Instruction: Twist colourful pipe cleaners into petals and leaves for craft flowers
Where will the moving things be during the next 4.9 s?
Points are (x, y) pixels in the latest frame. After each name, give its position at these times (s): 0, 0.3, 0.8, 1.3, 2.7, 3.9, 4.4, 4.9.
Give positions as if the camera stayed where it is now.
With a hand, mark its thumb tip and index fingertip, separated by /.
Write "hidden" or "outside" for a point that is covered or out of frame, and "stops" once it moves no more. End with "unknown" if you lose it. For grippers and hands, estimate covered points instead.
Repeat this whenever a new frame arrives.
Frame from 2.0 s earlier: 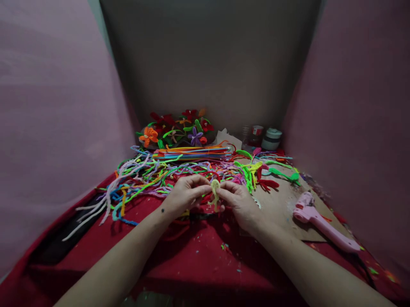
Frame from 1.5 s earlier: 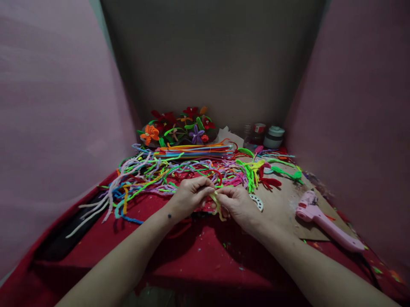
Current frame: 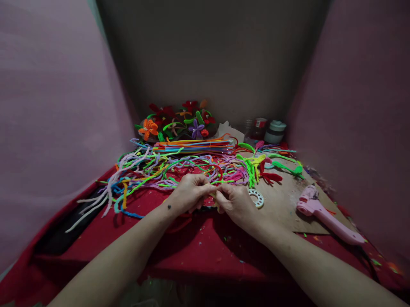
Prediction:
pale yellow pipe cleaner petal: (214, 191) (215, 191) (216, 195) (215, 195) (215, 192) (215, 191) (216, 189) (220, 182)
left hand: (216, 187)/(208, 194) (216, 188)/(210, 195) (216, 189)/(210, 194) (214, 188)/(208, 192) (214, 183)/(211, 186) (216, 180)/(212, 186) (216, 178)/(211, 186) (216, 191)/(213, 198)
right hand: (217, 193)/(215, 203) (218, 193)/(216, 200) (217, 195)/(216, 199) (212, 197)/(217, 202) (212, 192)/(220, 201) (211, 193)/(222, 201) (214, 192)/(221, 198) (217, 184)/(222, 192)

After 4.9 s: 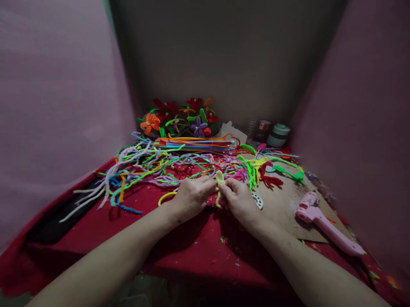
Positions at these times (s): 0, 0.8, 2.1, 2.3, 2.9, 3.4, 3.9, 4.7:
left hand: (215, 191)/(212, 198) (220, 186)/(217, 190) (223, 185)/(220, 190) (221, 186)/(221, 190) (221, 187)/(219, 194) (222, 188)/(218, 195) (221, 188)/(216, 193) (218, 189)/(216, 192)
right hand: (217, 183)/(222, 192) (223, 180)/(228, 189) (225, 187)/(225, 183) (225, 188)/(227, 182) (225, 190)/(226, 182) (224, 187)/(222, 185) (222, 188)/(225, 193) (219, 183)/(220, 189)

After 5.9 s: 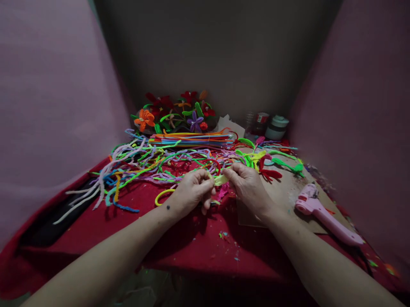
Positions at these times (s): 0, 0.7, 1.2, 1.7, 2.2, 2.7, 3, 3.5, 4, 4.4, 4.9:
pale yellow pipe cleaner petal: (219, 180) (221, 177) (220, 178) (221, 176) (221, 174) (222, 175) (222, 175) (223, 176) (226, 172) stops
left hand: (218, 183)/(215, 189) (219, 183)/(215, 190) (220, 183)/(216, 190) (221, 181)/(216, 187) (219, 179)/(215, 179) (218, 184)/(216, 184) (216, 178)/(216, 184) (213, 187)/(212, 191) (217, 182)/(216, 184) (217, 183)/(213, 193) (218, 184)/(210, 194)
right hand: (223, 170)/(232, 182) (231, 160)/(227, 177) (224, 168)/(229, 183) (218, 176)/(219, 185) (218, 176)/(219, 185) (216, 180)/(222, 189) (217, 178)/(220, 185) (219, 181)/(220, 187) (220, 176)/(226, 183) (217, 180)/(219, 183) (221, 178)/(221, 183)

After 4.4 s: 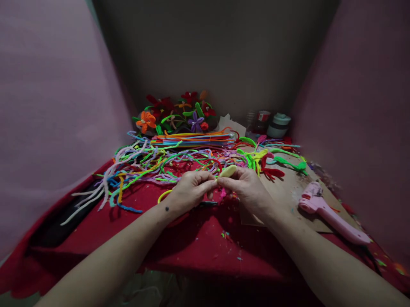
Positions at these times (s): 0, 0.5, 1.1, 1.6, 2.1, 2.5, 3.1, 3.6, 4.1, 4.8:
pale yellow pipe cleaner petal: (226, 173) (227, 173) (224, 174) (224, 176) (219, 152) (256, 146) (258, 155) stops
left hand: (218, 183)/(215, 193) (219, 183)/(212, 193) (221, 187)/(212, 199) (222, 188)/(217, 196) (219, 165)/(211, 173) (249, 150)/(243, 157) (253, 148)/(245, 156) (167, 123)/(166, 125) (155, 150)/(154, 148) (154, 157)/(152, 159)
right hand: (219, 180)/(220, 183) (223, 178)/(222, 182) (221, 175)/(225, 181) (226, 169)/(228, 176) (245, 155)/(235, 165) (215, 192)/(222, 204) (212, 190)/(220, 201) (209, 193)/(219, 205) stops

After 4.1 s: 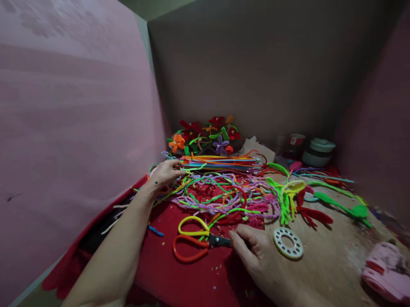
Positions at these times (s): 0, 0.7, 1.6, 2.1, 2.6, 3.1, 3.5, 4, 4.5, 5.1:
long yellow pipe cleaner: (183, 177) (180, 176) (186, 163) (190, 162) (197, 173) (189, 169) (223, 187) (227, 210) (229, 179) (240, 190)
left hand: (183, 171)/(182, 168) (181, 176)/(179, 178) (182, 167)/(181, 169) (187, 162)/(187, 164) (189, 177)/(186, 179) (176, 168)/(173, 174) (208, 188)/(207, 191) (228, 237)/(226, 240) (195, 181)/(193, 184) (203, 184)/(201, 187)
right hand: (232, 233)/(245, 252) (234, 232)/(246, 252) (233, 231)/(247, 250) (233, 230)/(247, 249) (234, 229)/(246, 248) (234, 231)/(246, 249) (234, 228)/(247, 249) (235, 216)/(234, 218) (263, 203)/(263, 211) (305, 184)/(318, 199)

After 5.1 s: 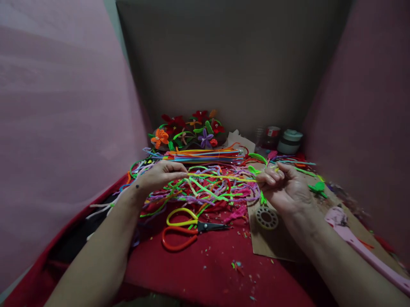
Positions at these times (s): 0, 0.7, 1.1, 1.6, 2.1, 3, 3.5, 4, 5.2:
long yellow pipe cleaner: (224, 177) (229, 180) (239, 162) (259, 182) (286, 198) (312, 203) (307, 176) (276, 163) (280, 163)
scissors with yellow and red handles: (193, 228) (193, 228) (193, 228) (193, 228) (193, 228) (193, 228) (193, 228) (193, 228) (203, 214)
left hand: (189, 175)/(187, 180) (190, 176)/(187, 180) (199, 171)/(196, 177) (220, 191)/(219, 195) (224, 197)/(225, 199) (199, 177)/(202, 172) (224, 200)/(227, 203) (217, 197)/(224, 202) (191, 225)/(190, 227)
right hand: (277, 167)/(287, 178) (283, 164)/(296, 177) (294, 154)/(295, 165) (234, 187)/(230, 185) (241, 185)/(238, 187) (231, 192)/(230, 197) (230, 194)/(230, 201) (233, 196)/(229, 201) (237, 194)/(234, 200)

